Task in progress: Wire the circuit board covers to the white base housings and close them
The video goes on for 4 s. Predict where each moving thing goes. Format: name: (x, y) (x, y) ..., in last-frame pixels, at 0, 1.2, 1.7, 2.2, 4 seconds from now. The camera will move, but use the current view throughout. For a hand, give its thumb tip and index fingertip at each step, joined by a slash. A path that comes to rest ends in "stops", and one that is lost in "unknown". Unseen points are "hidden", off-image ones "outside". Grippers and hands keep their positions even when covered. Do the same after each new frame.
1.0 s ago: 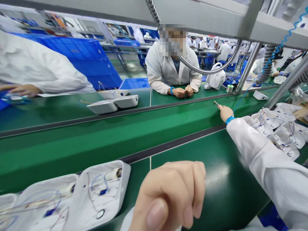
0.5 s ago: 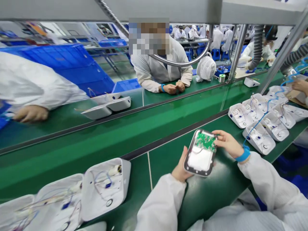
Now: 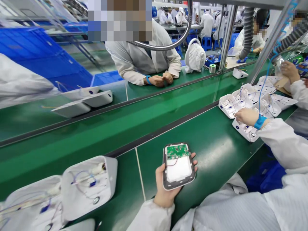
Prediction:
white display cover with green circuit board: (178, 166) (124, 175) (162, 168) (165, 168) (169, 166)
white base housing with wires: (246, 130) (191, 164) (192, 159) stops
left hand: (166, 162)/(186, 152) (131, 178)/(139, 154) (170, 184)/(178, 157) (171, 185)/(176, 159) (173, 179)/(180, 155)
right hand: (240, 108)/(241, 114) (178, 164)/(179, 166) (170, 175)/(170, 178) (174, 173)/(173, 177) (202, 183)/(193, 174)

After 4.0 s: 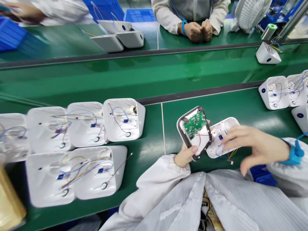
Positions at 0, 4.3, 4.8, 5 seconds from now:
white display cover with green circuit board: (194, 133) (211, 127) (201, 126) (200, 125)
left hand: (198, 147)/(206, 126) (216, 154)/(207, 115) (211, 159)/(198, 115) (210, 155)/(200, 113)

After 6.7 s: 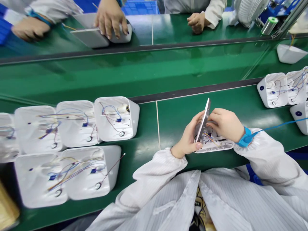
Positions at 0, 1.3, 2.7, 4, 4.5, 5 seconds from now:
white display cover with green circuit board: (204, 121) (215, 131) (198, 134) (218, 132) (216, 133) (215, 133)
white base housing with wires: (214, 137) (221, 139) (199, 137) (219, 138) stops
left hand: (203, 149)/(205, 112) (213, 153)/(211, 123) (190, 109)/(178, 95) (217, 153)/(212, 119) (217, 149)/(214, 124) (218, 148)/(214, 121)
right hand: (206, 121)/(208, 124) (212, 124)/(209, 121) (207, 133)/(202, 112) (221, 133)/(226, 126) (204, 150)/(197, 126) (204, 143)/(197, 121)

